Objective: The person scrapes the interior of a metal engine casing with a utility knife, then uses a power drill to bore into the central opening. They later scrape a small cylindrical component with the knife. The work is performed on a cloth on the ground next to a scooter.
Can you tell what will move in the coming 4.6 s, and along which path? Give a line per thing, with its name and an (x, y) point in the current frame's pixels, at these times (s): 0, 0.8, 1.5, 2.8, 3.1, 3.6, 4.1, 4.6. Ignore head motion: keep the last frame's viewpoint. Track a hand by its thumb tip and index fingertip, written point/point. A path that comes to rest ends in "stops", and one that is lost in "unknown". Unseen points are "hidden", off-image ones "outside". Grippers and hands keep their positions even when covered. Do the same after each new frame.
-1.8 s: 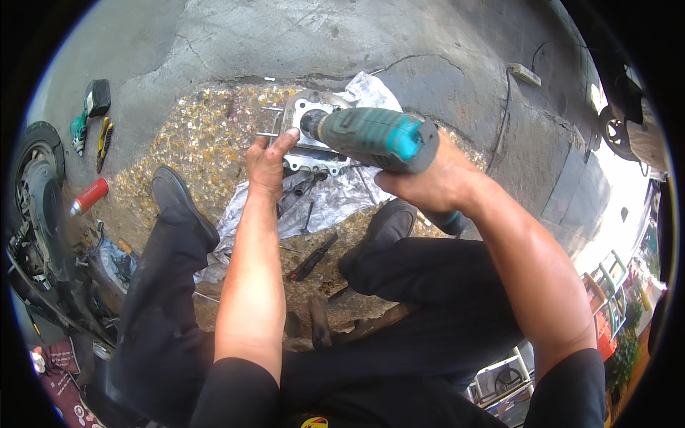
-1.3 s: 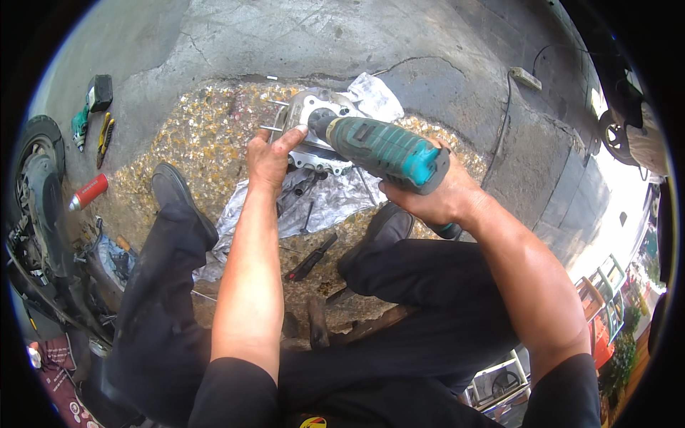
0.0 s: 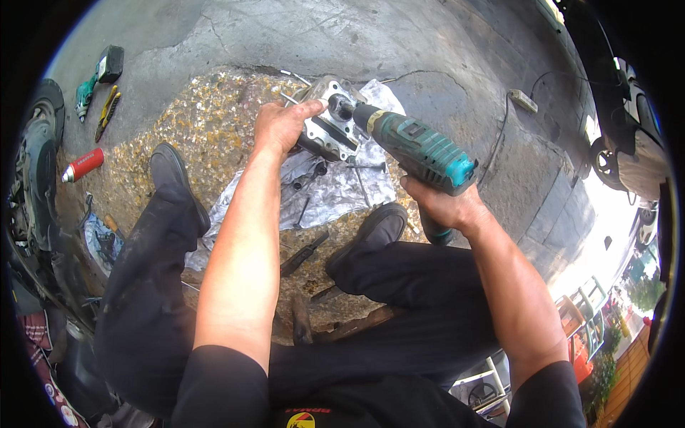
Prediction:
teal cordless power drill: (420, 152) (429, 149) (426, 155) (429, 152) (424, 147) (432, 147) stops
left hand: (322, 105)/(300, 112) (326, 107)/(299, 118) (332, 114)/(295, 111) (333, 114)/(301, 115) (328, 108)/(298, 116) (325, 110)/(285, 110) (321, 110)/(293, 115) (319, 104)/(303, 113)
right hand: (405, 183)/(406, 159) (407, 184)/(407, 165) (406, 184)/(409, 177) (408, 181)/(411, 168) (399, 178)/(404, 158) (405, 175)/(406, 168) (408, 177)/(410, 165) (412, 178)/(415, 173)

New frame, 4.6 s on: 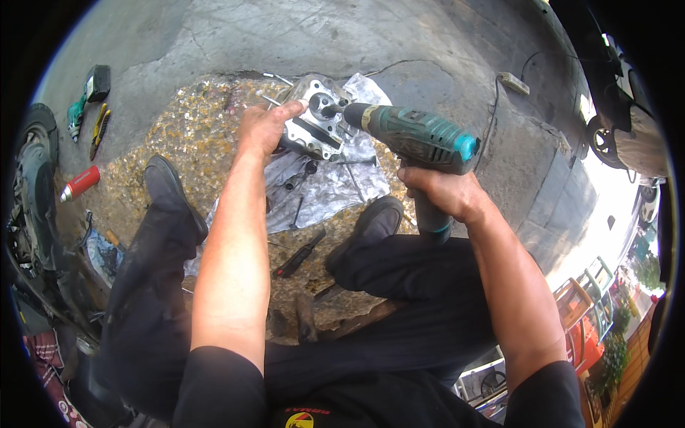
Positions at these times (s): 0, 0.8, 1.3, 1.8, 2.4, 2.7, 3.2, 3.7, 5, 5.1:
teal cordless power drill: (423, 140) (414, 167) (401, 168) (508, 151) (607, 158) (592, 158) (561, 124) (524, 98) (525, 117) (524, 115)
metal engine casing (cylinder head): (314, 119) (316, 124) (312, 125) (322, 121) (401, 35) (218, 99) (212, 138) (213, 113) (206, 116) (206, 116)
left hand: (303, 104)/(289, 114) (301, 115)/(279, 112) (295, 116)/(285, 113) (322, 125)/(286, 108) (385, 109)/outside (230, 122)/(172, 87) (219, 166)/(187, 130) (221, 133)/(198, 98) (315, 213)/(302, 206) (315, 216)/(301, 209)
right hand: (402, 170)/(405, 164) (391, 198)/(393, 196) (377, 202)/(379, 200) (462, 179)/(460, 167) (537, 164)/(514, 141) (518, 150)/(501, 134) (484, 137)/(472, 121) (470, 127)/(454, 116) (475, 139)/(463, 124) (470, 140)/(463, 126)

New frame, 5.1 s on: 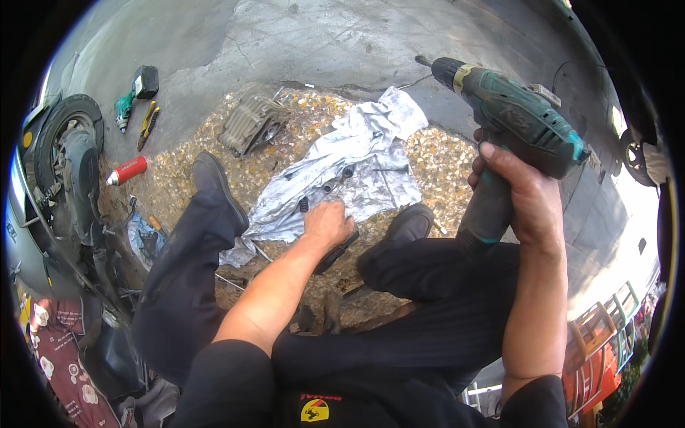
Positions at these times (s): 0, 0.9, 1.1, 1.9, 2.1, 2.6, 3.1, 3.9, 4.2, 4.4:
teal cordless power drill: (519, 123) (465, 199) stops
black and red utility knife: (336, 253) hidden hidden (341, 257) (347, 259) (393, 179) (429, 136) (451, 115) (457, 101) (450, 152)
small metal engine valve: hidden hidden (400, 187) (76, 234) (66, 250) (70, 273) (65, 266) (53, 236) (60, 220) (83, 289)
left hand: (350, 218)/(337, 210) (398, 181)/(395, 172) (402, 188)/(397, 185) (169, 208)/(185, 194) (142, 210)/(159, 192) (130, 229)/(146, 204) (158, 193)/(180, 168) (156, 164)/(173, 146) (179, 129)/(197, 109) (178, 164)/(195, 146)
right hand: (483, 150)/(480, 137) (485, 209)/(480, 184) (483, 206)/(481, 185) (333, 270)/(340, 252) (333, 268)/(340, 256) (385, 169)/(383, 159) (438, 153)/(437, 142) (459, 119)/(457, 114) (452, 109)/(455, 108) (437, 166)/(441, 163)

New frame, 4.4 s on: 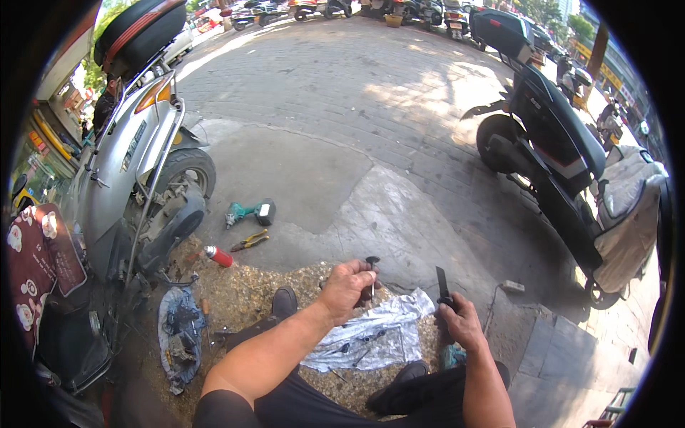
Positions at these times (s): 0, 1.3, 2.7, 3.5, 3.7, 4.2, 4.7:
black and red utility knife: (445, 302) (399, 253) (379, 252) (386, 256) (388, 254) (376, 250) (365, 257)
small metal engine valve: (372, 273) (377, 268) (359, 248) (374, 239) (374, 240) (355, 238) (358, 238)
left hand: (372, 273)/(376, 272) (383, 293)/(374, 257) (366, 265)/(351, 241) (384, 257)/(369, 231) (390, 254)/(372, 233) (363, 255)/(351, 232) (347, 252)/(352, 228)
right hand: (441, 306)/(442, 308) (383, 264)/(384, 250) (381, 273)/(382, 262) (385, 258)/(384, 259) (386, 257)/(388, 260) (377, 255)/(382, 258) (365, 261)/(369, 268)

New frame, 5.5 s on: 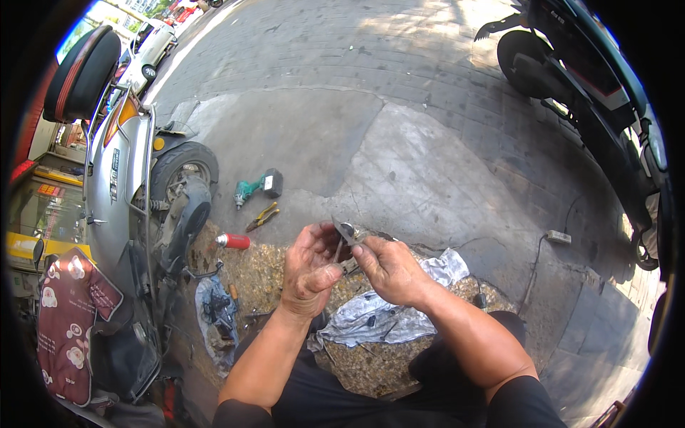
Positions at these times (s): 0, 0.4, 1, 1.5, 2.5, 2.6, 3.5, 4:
black and red utility knife: (355, 243) (357, 239) (359, 238) (380, 226) (347, 256) (345, 262) (347, 274) (350, 269)
small metal engine valve: (341, 241) (338, 241) (339, 241) (345, 239) (333, 247) (335, 248) (338, 260) (341, 253)
left hand: (334, 269)/(332, 222) (338, 273)/(331, 224) (332, 270)/(333, 223) (350, 269)/(340, 225) (330, 252)/(333, 245) (330, 252)/(332, 247) (333, 264)/(337, 259) (343, 263)/(342, 259)
right hand: (355, 248)/(372, 255) (357, 240)/(373, 251) (359, 242)/(373, 249) (367, 239)/(378, 247) (351, 268)/(366, 271) (349, 272)/(366, 273) (352, 276)/(370, 277) (357, 278)/(366, 276)

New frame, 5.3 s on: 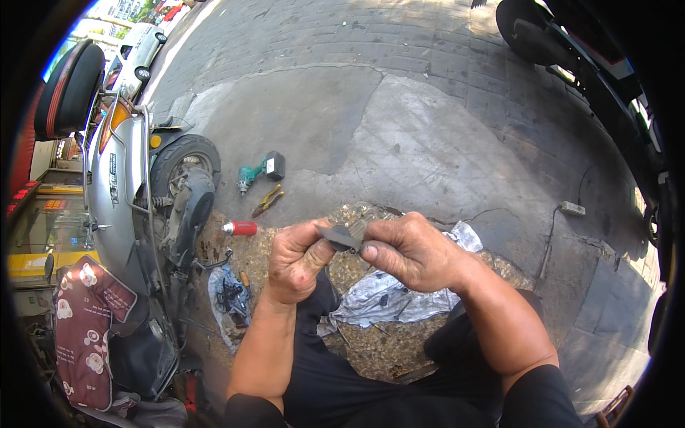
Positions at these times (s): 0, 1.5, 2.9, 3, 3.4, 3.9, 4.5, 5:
black and red utility knife: (354, 244) (378, 239) (388, 208) (385, 213) (399, 201) (392, 210) (364, 236) (368, 232)
small metal engine valve: (339, 235) (324, 227) (351, 219) (359, 225) (378, 226) (365, 239) (352, 234) (353, 235)
left hand: (337, 242)/(344, 244) (325, 232)/(328, 222) (345, 228)/(356, 228) (354, 231)/(363, 233) (366, 246)/(371, 243) (366, 290)/(357, 213) (358, 275)/(343, 213) (357, 271)/(344, 213)
right hand: (359, 249)/(379, 253) (377, 237)/(369, 222) (377, 222)/(379, 216) (371, 229)/(374, 219) (390, 214)/(393, 214) (380, 228)/(387, 228) (382, 241)/(388, 237) (384, 242)/(386, 235)

